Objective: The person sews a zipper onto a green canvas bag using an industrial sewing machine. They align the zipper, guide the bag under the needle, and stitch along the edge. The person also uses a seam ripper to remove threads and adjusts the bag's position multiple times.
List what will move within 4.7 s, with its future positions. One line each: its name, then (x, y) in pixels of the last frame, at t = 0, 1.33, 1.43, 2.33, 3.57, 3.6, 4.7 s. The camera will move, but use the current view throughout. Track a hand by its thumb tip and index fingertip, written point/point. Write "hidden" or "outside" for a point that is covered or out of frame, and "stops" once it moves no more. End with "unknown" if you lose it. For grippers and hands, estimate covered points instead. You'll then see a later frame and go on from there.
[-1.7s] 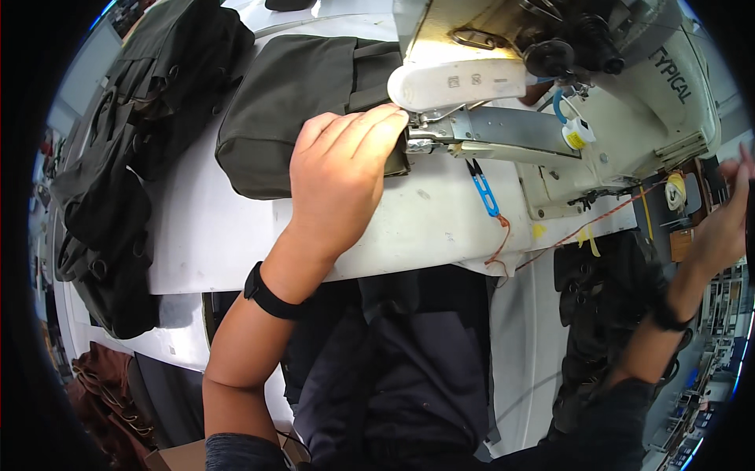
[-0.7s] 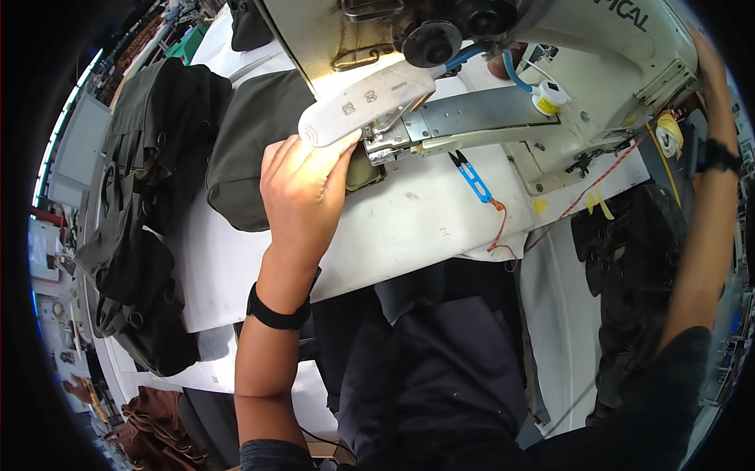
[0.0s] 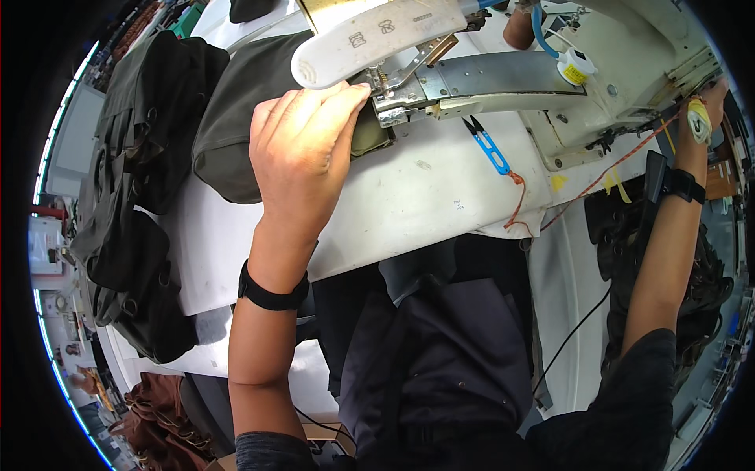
green canvas bag: (260, 106) (272, 102) (264, 104) (351, 230) (359, 230) (361, 230) (363, 223)
left hand: (354, 106)/(359, 92) (362, 106)/(363, 94) (363, 108)/(364, 93) (308, 232)/(307, 201) (374, 111)/(367, 112) (376, 114)/(369, 112) (387, 128)/(413, 53)

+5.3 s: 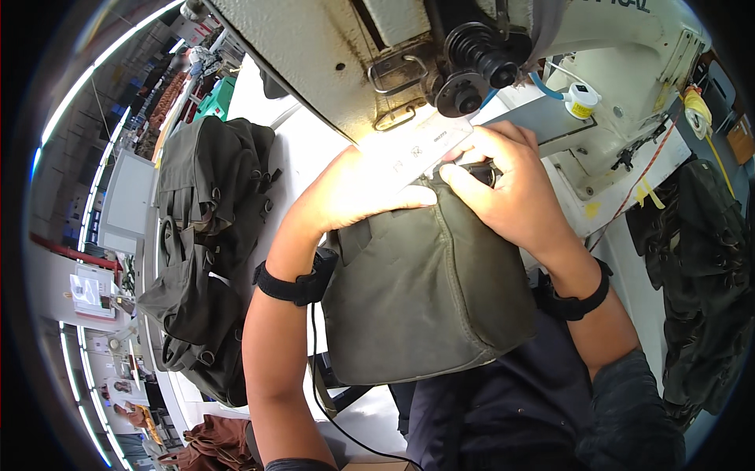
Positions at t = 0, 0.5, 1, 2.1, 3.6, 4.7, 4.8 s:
green canvas bag: (422, 280) (419, 276) (385, 286) (347, 213) (344, 212) (353, 215) (352, 213)
left hand: (431, 204)/(441, 132) (426, 199)/(442, 132) (315, 172)/(315, 153) (398, 252)/(420, 194) (437, 247)/(414, 187) (415, 206)/(409, 205) (416, 204)/(407, 199)
right hand: (458, 171)/(454, 159) (450, 167)/(449, 160) (428, 211)/(439, 187) (439, 167)/(457, 226) (448, 193)/(436, 204) (441, 218)/(434, 218) (441, 210)/(432, 210)

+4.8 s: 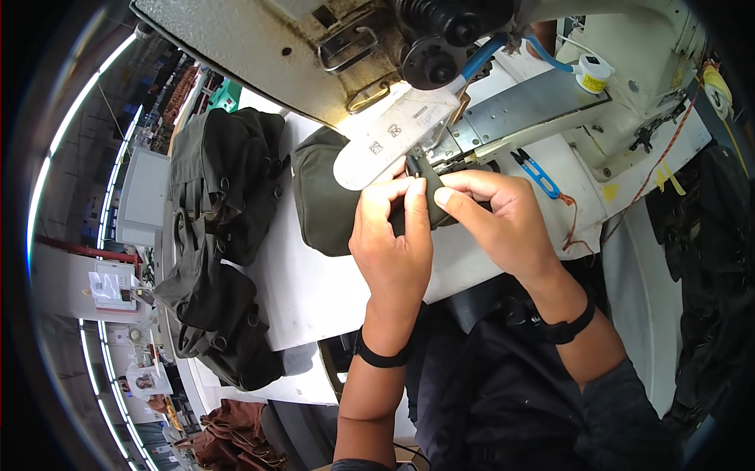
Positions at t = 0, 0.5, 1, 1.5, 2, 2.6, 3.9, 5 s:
green canvas bag: (352, 198) (344, 186) (368, 191) (357, 196) (339, 183) (340, 158) (335, 148) (380, 131)
left hand: (419, 186)/(409, 182) (403, 163)/(397, 160) (425, 234)/(427, 205) (423, 234)/(427, 192) (415, 218)/(421, 177) (412, 202)/(424, 173) (412, 206)/(420, 173) (436, 203)/(412, 155)
right hand: (444, 192)/(435, 193) (446, 173)/(453, 166) (449, 209)/(440, 182) (453, 205)/(432, 194) (451, 182)/(434, 188) (481, 141)/(474, 124) (452, 141)/(459, 131) (455, 169)/(461, 164)

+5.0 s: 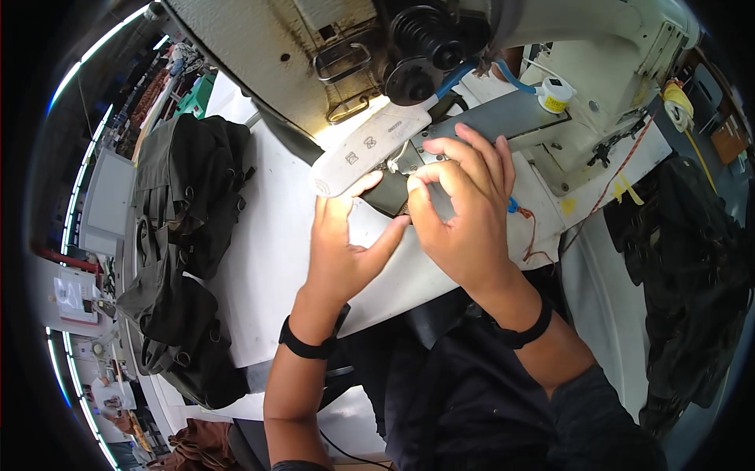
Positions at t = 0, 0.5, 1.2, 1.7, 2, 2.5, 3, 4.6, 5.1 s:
green canvas bag: (348, 147) (378, 171) (376, 163) (391, 154) (390, 150) (387, 151) (402, 144) (394, 142) (397, 137)
left hand: (399, 219)/(378, 172) (370, 214)/(378, 177) (377, 201)/(379, 182) (387, 216)/(385, 189) (377, 221)/(381, 190) (385, 204)/(387, 184) (380, 200)/(379, 182) (359, 194)/(362, 176) (371, 214)/(378, 197)
right hand: (419, 186)/(425, 181) (431, 158)/(432, 152) (401, 150)/(418, 152) (413, 206)/(398, 198) (393, 214)/(381, 205) (395, 204)/(382, 201) (396, 201)/(385, 212) (387, 205)/(376, 209) (397, 203)/(390, 225)

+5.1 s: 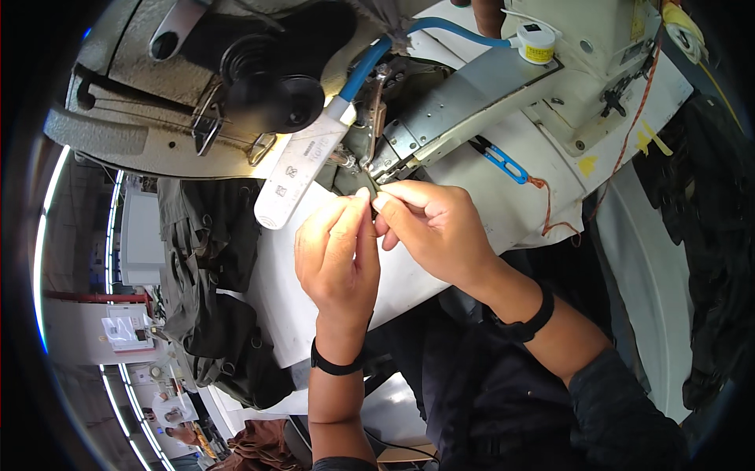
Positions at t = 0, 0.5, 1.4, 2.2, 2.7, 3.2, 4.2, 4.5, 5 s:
green canvas bag: (372, 130) (372, 138) (358, 144) (363, 141) (361, 146) (357, 135) (348, 142) (331, 152) (321, 152)
left hand: (364, 213)/(363, 196) (375, 212)/(367, 198) (377, 218)/(368, 196) (374, 209)/(367, 190) (384, 217)/(371, 187) (384, 222)/(373, 191) (373, 215)/(372, 197) (371, 212)/(369, 193) (366, 205)/(366, 186)
right hand: (383, 199)/(383, 220) (385, 213)/(376, 209) (394, 206)/(383, 204) (387, 199)/(379, 204) (396, 201)/(392, 221) (403, 184)/(398, 215) (392, 193)/(390, 216) (390, 192)/(386, 213) (385, 183)/(382, 205)

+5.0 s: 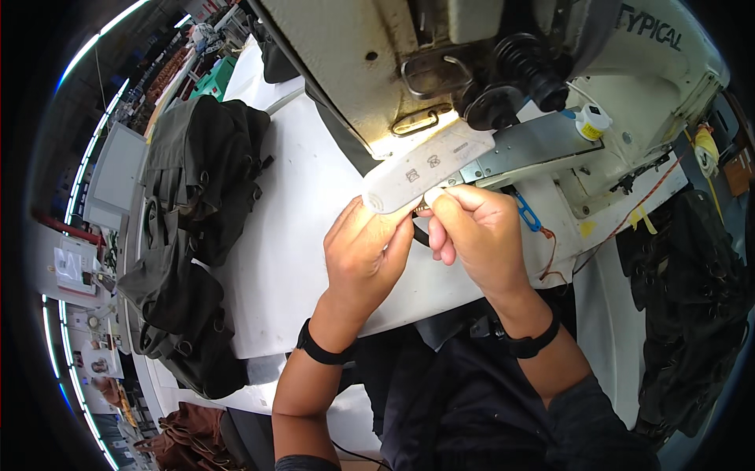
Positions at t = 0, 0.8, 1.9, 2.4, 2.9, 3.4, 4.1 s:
green canvas bag: (377, 147) (430, 154) (419, 153) (416, 155) (415, 153) (414, 158) (392, 157)
left hand: (401, 213)/(413, 196) (392, 214)/(410, 197) (398, 205)/(408, 197) (401, 199)/(411, 193) (378, 196)/(397, 186) (380, 203)/(405, 190) (375, 200)/(407, 191)
right hand: (434, 198)/(423, 218) (432, 204)/(415, 215) (430, 194)/(417, 205) (446, 172)/(444, 177) (437, 164)/(429, 169) (437, 164)/(443, 186) (443, 162)/(440, 181)

